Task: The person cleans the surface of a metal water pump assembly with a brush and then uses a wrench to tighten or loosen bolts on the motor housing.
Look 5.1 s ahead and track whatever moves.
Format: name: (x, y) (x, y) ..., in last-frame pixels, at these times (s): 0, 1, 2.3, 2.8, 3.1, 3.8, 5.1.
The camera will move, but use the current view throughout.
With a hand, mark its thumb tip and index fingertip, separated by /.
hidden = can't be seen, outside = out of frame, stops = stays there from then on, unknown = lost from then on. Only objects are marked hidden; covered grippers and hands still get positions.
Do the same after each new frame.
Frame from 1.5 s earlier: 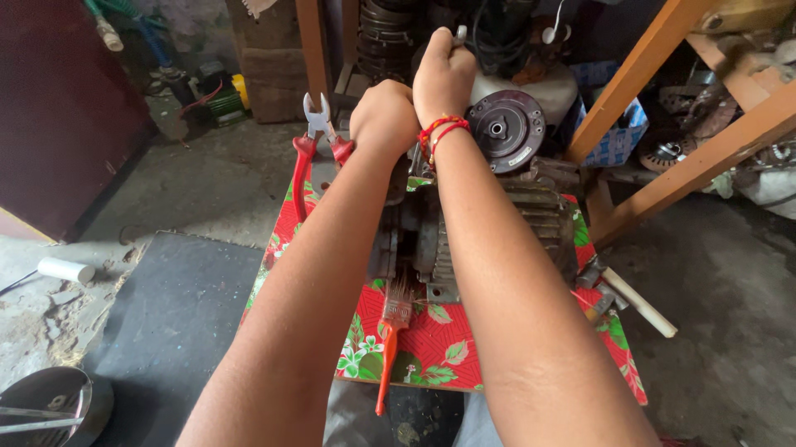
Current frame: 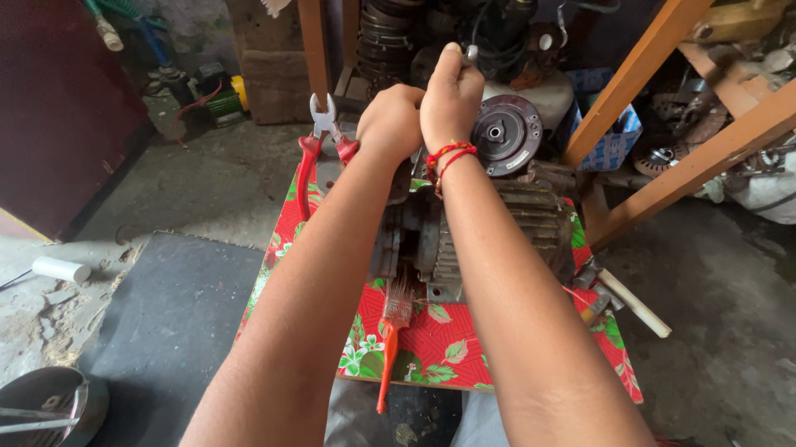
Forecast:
silver offset ring wrench: (459, 82) (441, 156) (472, 69) (465, 75) (467, 98) (472, 143) (450, 56)
left hand: (430, 115)/(430, 107) (429, 109)/(435, 106) (424, 127)/(428, 120) (423, 131)/(427, 120) (424, 127)/(429, 123) (419, 129)/(429, 129) (427, 93)/(430, 81)
right hand: (455, 43)/(442, 83) (435, 136)/(421, 150) (471, 37)/(453, 70) (464, 35)/(455, 77) (470, 54)/(461, 97) (491, 103)/(473, 140) (439, 95)/(443, 78)

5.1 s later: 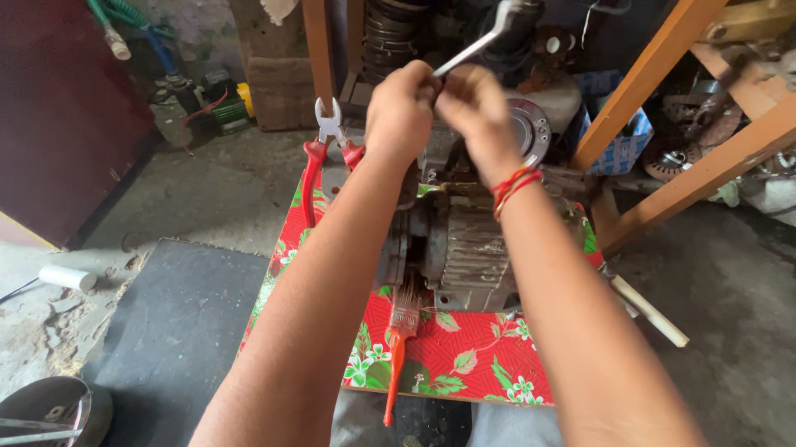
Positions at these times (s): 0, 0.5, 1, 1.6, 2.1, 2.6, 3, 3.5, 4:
silver offset ring wrench: (458, 60) (434, 116) (437, 122) (439, 126) (441, 137) (443, 136) (442, 135) (441, 136) (457, 127)
left hand: (433, 97)/(436, 85) (410, 126)/(418, 117) (413, 128)/(423, 118) (417, 131)/(427, 122) (420, 139)/(425, 130) (422, 143)/(424, 132) (422, 147)/(422, 135) (415, 168)/(419, 143) (435, 134)/(445, 126)
right hand: (446, 99)/(450, 82) (416, 180)/(418, 184) (414, 188)/(421, 181) (410, 176)/(419, 175) (414, 167)/(415, 171) (414, 172)/(419, 175) (414, 166)/(417, 172) (418, 178)/(424, 176) (413, 173)/(413, 168)

